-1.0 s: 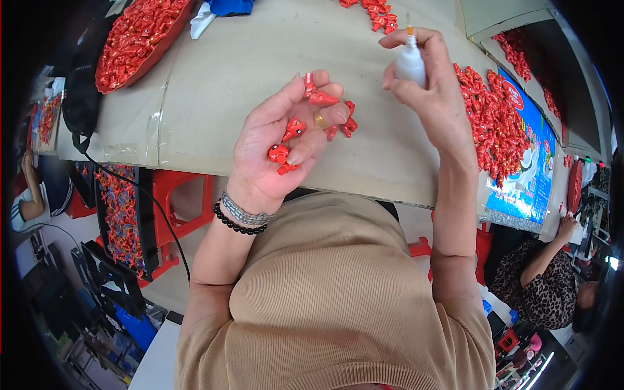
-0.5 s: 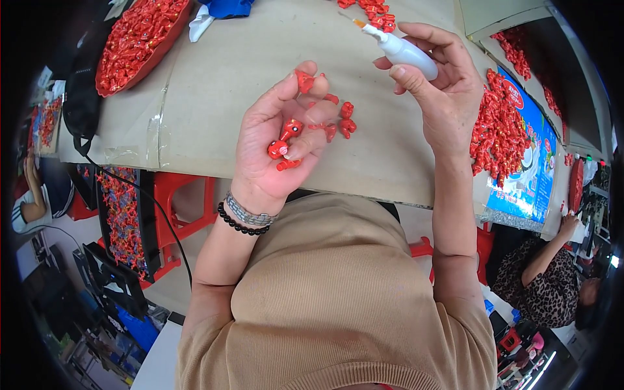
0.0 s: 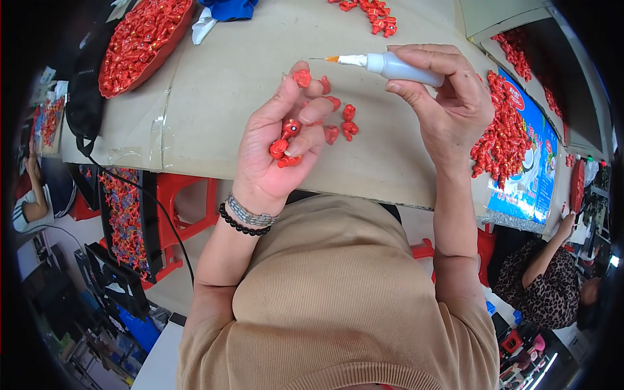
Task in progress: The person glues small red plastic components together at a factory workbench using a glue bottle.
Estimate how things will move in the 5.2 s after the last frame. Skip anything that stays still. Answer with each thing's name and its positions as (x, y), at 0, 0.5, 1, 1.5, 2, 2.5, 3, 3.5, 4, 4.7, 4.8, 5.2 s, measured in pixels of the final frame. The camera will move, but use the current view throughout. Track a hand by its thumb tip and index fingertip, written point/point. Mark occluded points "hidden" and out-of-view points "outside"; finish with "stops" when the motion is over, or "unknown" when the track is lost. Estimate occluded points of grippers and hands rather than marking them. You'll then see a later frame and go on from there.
white glue bottle with needle tip: (398, 66) (382, 75) (381, 75) (381, 75) (380, 75) (382, 76) (376, 78) (375, 78) stops
small red plastic toy part: (302, 78) (303, 79) (304, 80) (298, 80) (298, 79) (295, 74) (301, 84) (301, 85) (295, 83) (287, 88) (287, 89) (289, 94)
left hand: (287, 76)/(305, 67) (288, 79)/(304, 73) (289, 82)/(306, 69) (285, 81)/(295, 69) (287, 81)/(295, 68) (273, 73)/(299, 72) (270, 73)/(313, 87) (270, 73)/(313, 87) (266, 73)/(305, 90) (269, 73)/(289, 107) (270, 71)/(288, 110) (274, 72)/(286, 114)
right hand: (388, 78)/(403, 54) (383, 83)/(389, 65) (383, 84)/(385, 67) (383, 85)/(387, 65) (383, 84)/(386, 65) (379, 86)/(387, 65) (376, 88)/(381, 69) (375, 89)/(379, 67) (376, 87)/(379, 68) (371, 91)/(379, 69) unknown

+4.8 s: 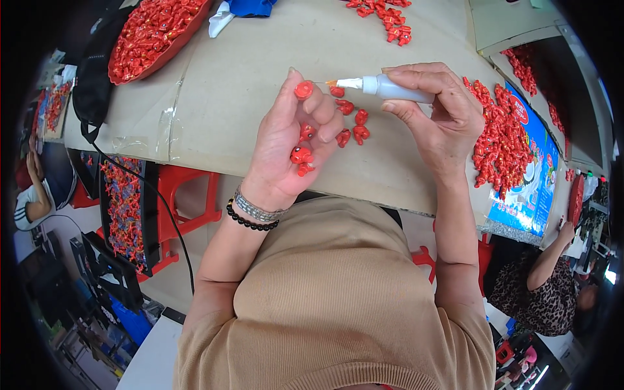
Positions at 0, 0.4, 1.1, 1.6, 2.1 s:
white glue bottle with needle tip: (391, 87) (389, 89) (386, 92) (455, 50) (463, 77)
small red plastic toy part: (304, 90) (306, 94) (313, 96) (301, 87) (315, 105)
left hand: (288, 70)/(303, 110) (293, 71)/(301, 114) (304, 72)/(307, 115) (293, 66)/(300, 104) (305, 80)/(313, 119)

